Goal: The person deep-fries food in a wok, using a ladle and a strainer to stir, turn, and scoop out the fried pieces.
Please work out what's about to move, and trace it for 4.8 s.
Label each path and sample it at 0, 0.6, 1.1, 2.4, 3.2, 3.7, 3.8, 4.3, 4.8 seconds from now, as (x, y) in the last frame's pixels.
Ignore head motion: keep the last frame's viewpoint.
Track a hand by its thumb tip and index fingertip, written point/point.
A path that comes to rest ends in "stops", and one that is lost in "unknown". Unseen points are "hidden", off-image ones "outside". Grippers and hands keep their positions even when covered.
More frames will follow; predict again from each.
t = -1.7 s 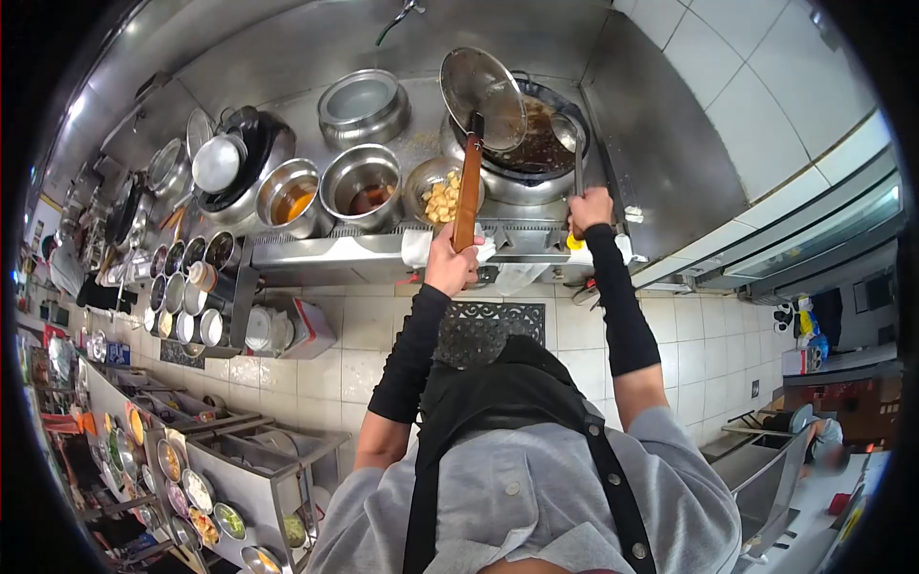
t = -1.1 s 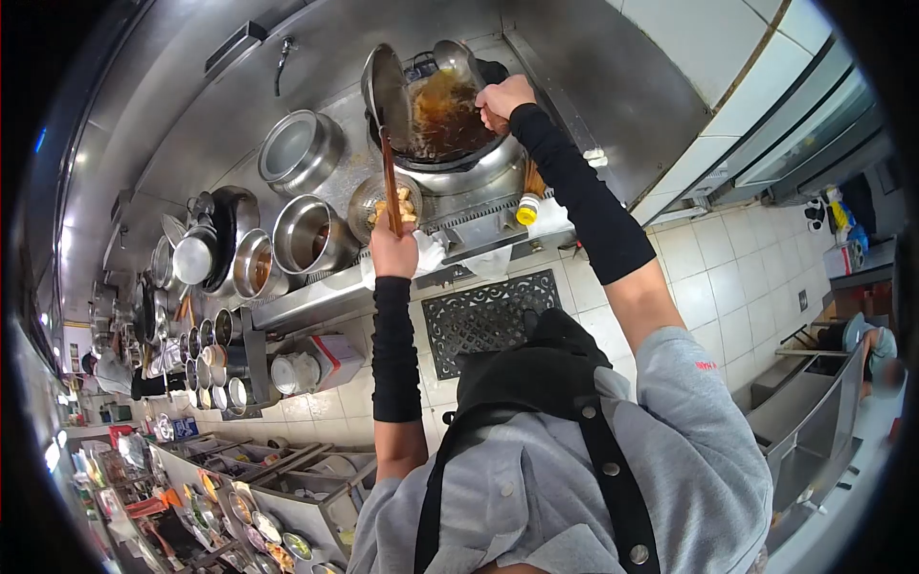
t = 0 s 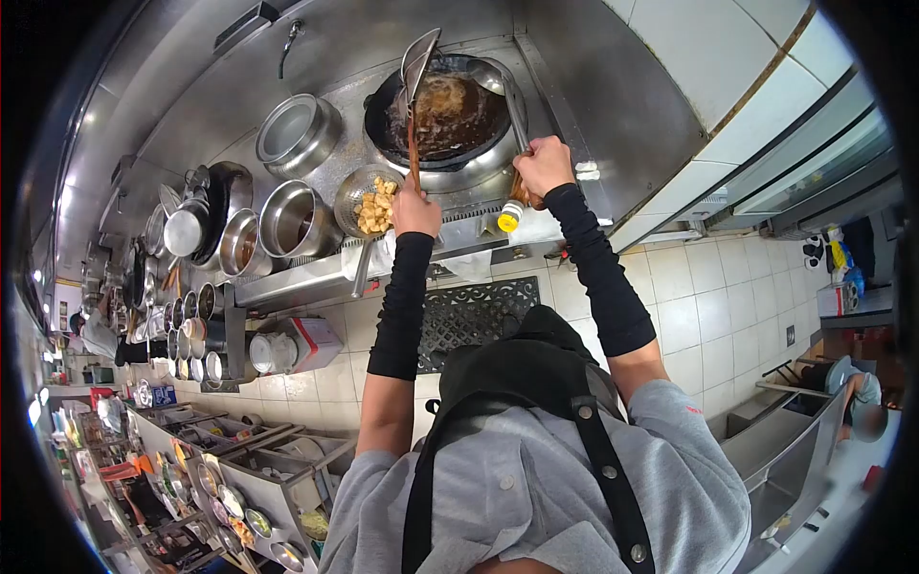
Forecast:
mesh strainer with wooden handle: (414, 95) (410, 116) (401, 130) (419, 123) (433, 119) (393, 129) (388, 128) (383, 125) (413, 133)
long steel ladle: (514, 115) (490, 131) (483, 80) (421, 105) (264, 205) (412, 98) (453, 113) (454, 134) (389, 117)
left hand: (425, 202)/(417, 175) (427, 213)/(423, 197) (407, 233)/(406, 215) (399, 222)/(400, 200) (387, 215)/(389, 204) (362, 229)/(364, 206) (359, 227)/(362, 208) (360, 228)/(363, 212) (392, 229)/(392, 208)
right hand: (523, 160)/(529, 166) (506, 138)/(510, 142) (488, 98)/(493, 103) (451, 106)/(436, 119) (285, 230)/(293, 231) (426, 166)/(439, 143) (459, 164)/(468, 155) (482, 151)/(474, 156) (427, 132)/(411, 139)

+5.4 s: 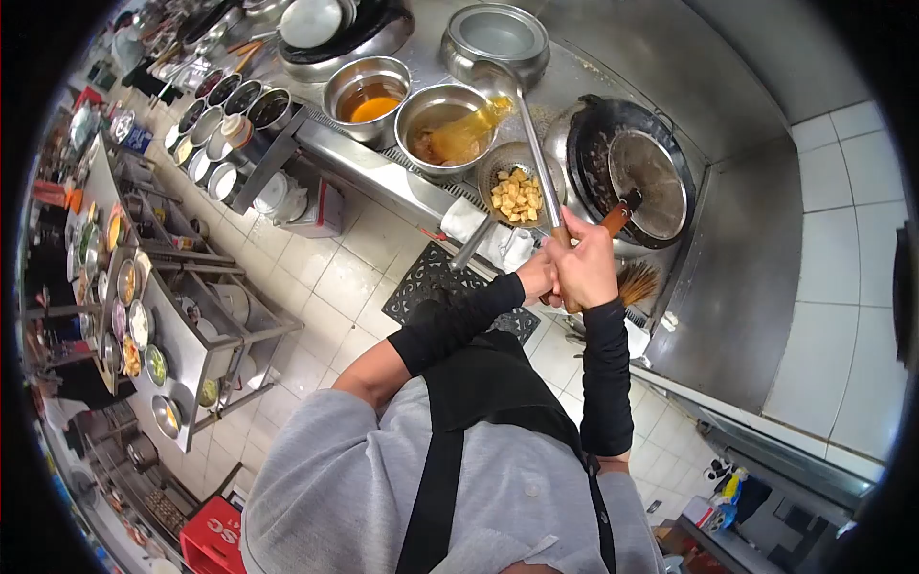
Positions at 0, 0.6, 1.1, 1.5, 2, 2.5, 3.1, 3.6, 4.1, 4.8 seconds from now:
mesh strainer with wooden handle: (635, 197) (640, 185) (643, 187) (645, 189) (627, 185) (610, 193) stops
long steel ladle: (540, 161) (712, 257) (711, 282) (711, 291) (724, 308) (695, 287) (681, 283) (680, 278) (674, 279) (680, 260)
left hand: (571, 259)/(575, 256) (585, 281)/(596, 255) (586, 284)/(597, 266) (587, 288)/(598, 268) (558, 244)/(589, 221) (394, 370)/(395, 375) (421, 447)/(435, 447) (431, 437)/(446, 435) (424, 441)/(460, 443) (419, 446)/(458, 457)
right hand: (548, 241)/(551, 221) (672, 323)/(693, 305) (669, 341)/(686, 326) (671, 347)/(687, 332) (679, 358)/(696, 345) (659, 340)/(672, 328) (653, 333)/(667, 321) (654, 328)/(668, 315) (660, 315)/(669, 307) (667, 299)/(674, 292)

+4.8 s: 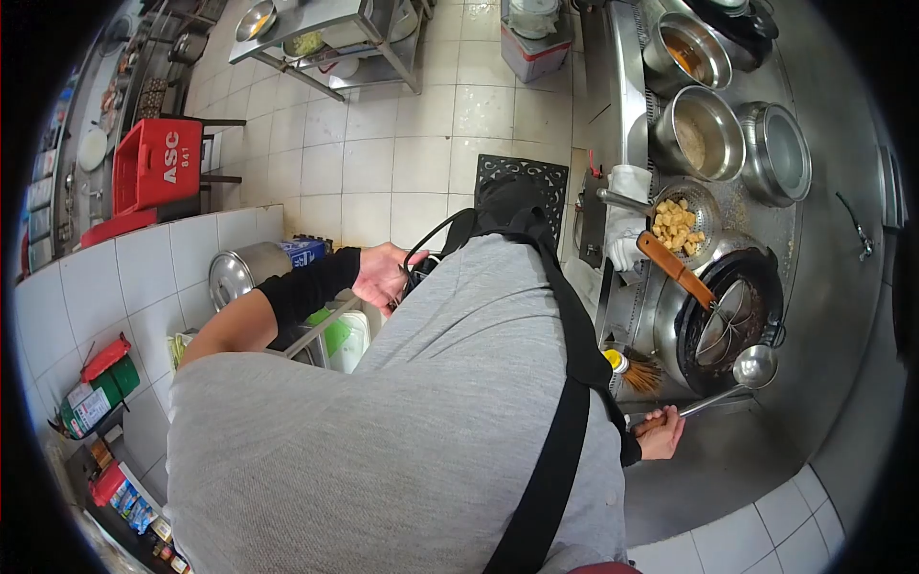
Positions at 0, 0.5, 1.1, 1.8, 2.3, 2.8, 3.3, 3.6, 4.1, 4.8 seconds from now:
long steel ladle: (711, 400) (704, 409) (702, 409) (699, 412) (693, 410) (695, 408) (690, 408) (687, 421) (670, 431) (615, 394)
left hand: (422, 251)/(431, 298) (429, 252)/(433, 300) (434, 251)/(443, 289) (434, 253)/(442, 283) (412, 267)/(421, 284) (379, 281)/(382, 280) (378, 257)/(380, 260) (391, 229)/(395, 227) (596, 265)/(611, 270) (536, 306)/(535, 312)
right hand: (676, 407)/(680, 410) (670, 414)/(673, 416) (668, 414)/(673, 417) (666, 416)/(669, 419) (655, 410)/(661, 417) (652, 405)/(660, 411) (648, 408)/(657, 415) (645, 414)/(653, 423) (624, 420)/(637, 428) (563, 371)/(584, 391)

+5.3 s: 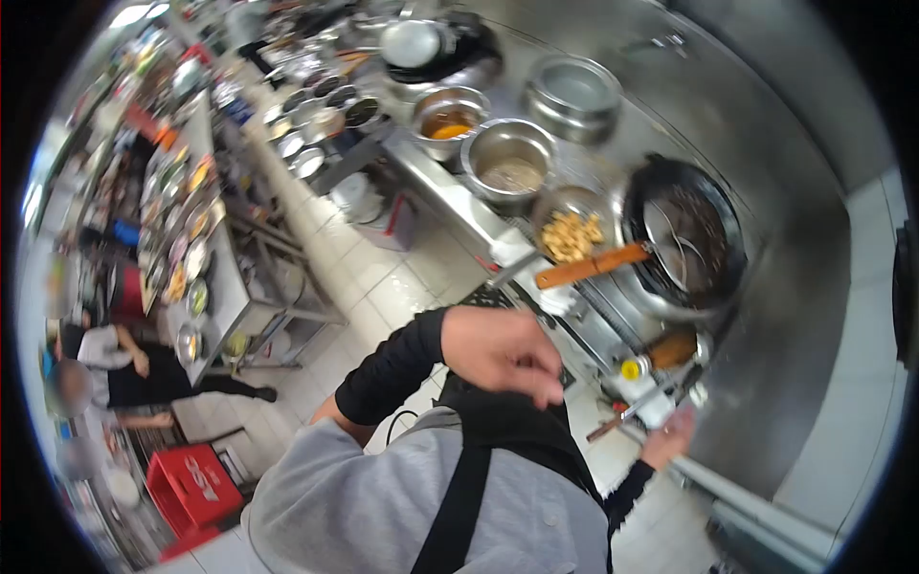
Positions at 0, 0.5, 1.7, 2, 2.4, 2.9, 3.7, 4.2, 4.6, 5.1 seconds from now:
long steel ladle: (658, 392) (658, 392) (658, 392) (658, 392) (658, 392) (658, 392) (658, 392) (614, 423) (662, 383) (657, 387)
left hand: (555, 397)/(542, 394) (723, 439)/(772, 264) unknown
right hand: (671, 416)/(688, 409) (751, 446)/(801, 241) unknown

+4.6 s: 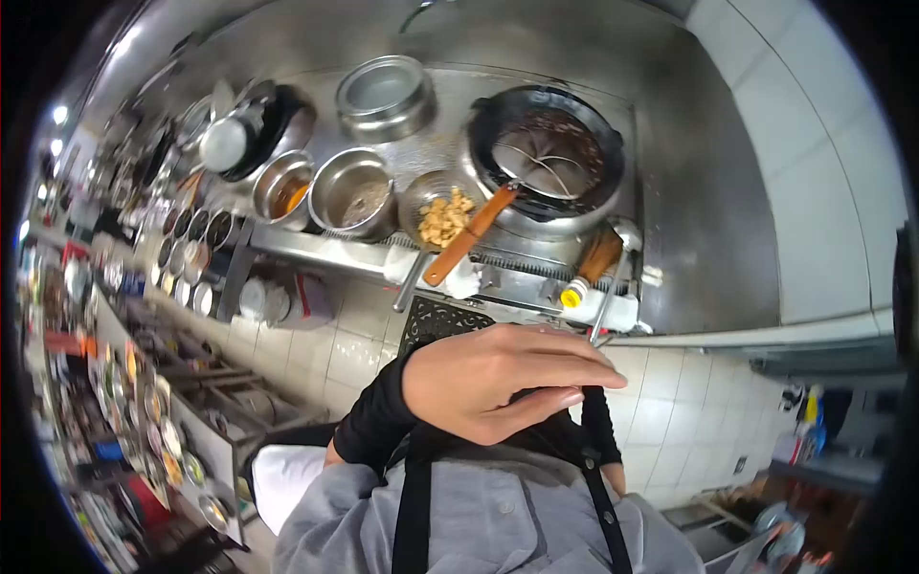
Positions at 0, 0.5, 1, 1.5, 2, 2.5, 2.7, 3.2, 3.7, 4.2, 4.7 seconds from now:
long steel ladle: (612, 288) (609, 295) (629, 265) hidden hidden hidden (614, 304) stops
left hand: (573, 396)/(620, 378) (574, 414)/(626, 400) (570, 438)/(606, 437) (546, 485)/(589, 485) (293, 297)/(324, 311) (196, 84)/(191, 79) (228, 62)/(219, 52) outside (521, 130)/(547, 112) (775, 319)/(786, 306) (766, 389)/(772, 384)
right hand: (566, 358)/(577, 355) (568, 357)/(576, 356) (569, 349)/(572, 352) (573, 331)/(575, 337) (547, 311)/(553, 315) (195, 399)/(157, 387) (216, 333)/(207, 314) (204, 223)/(215, 211) (616, 150)/(620, 154) (749, 139)/(760, 142) (703, 188)/(708, 180)

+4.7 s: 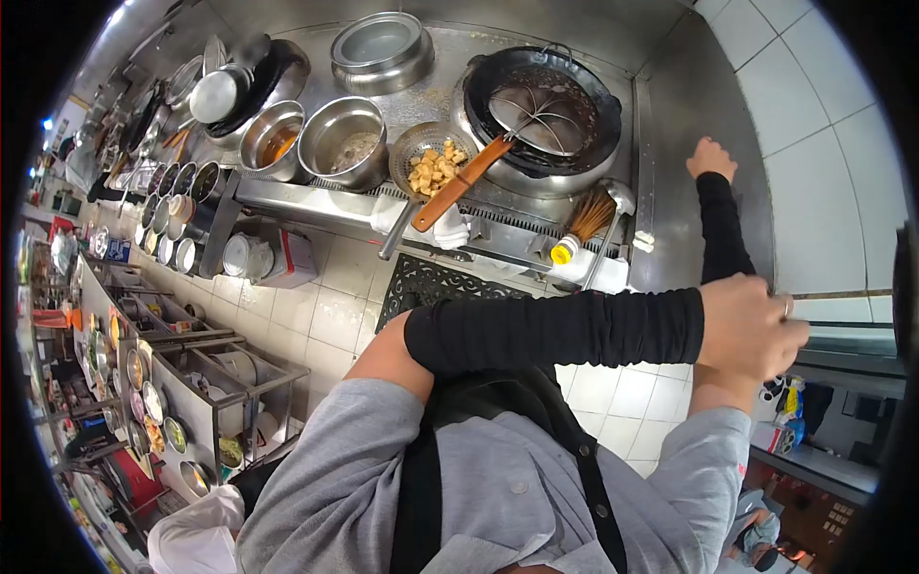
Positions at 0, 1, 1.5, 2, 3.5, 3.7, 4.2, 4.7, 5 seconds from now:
long steel ladle: (603, 250) (603, 250) (603, 250) (603, 250) outside (508, 2) (634, 222) (595, 261) (595, 261)
left hand: (769, 345)/(775, 340) (258, 172)/(344, 57) (238, 144)/(281, 76) (380, 361)/(436, 360) (432, 279)/(443, 273) (436, 270)/(446, 264) (482, 230)/(492, 222) (512, 328)/(519, 325) (481, 310)/(488, 302)

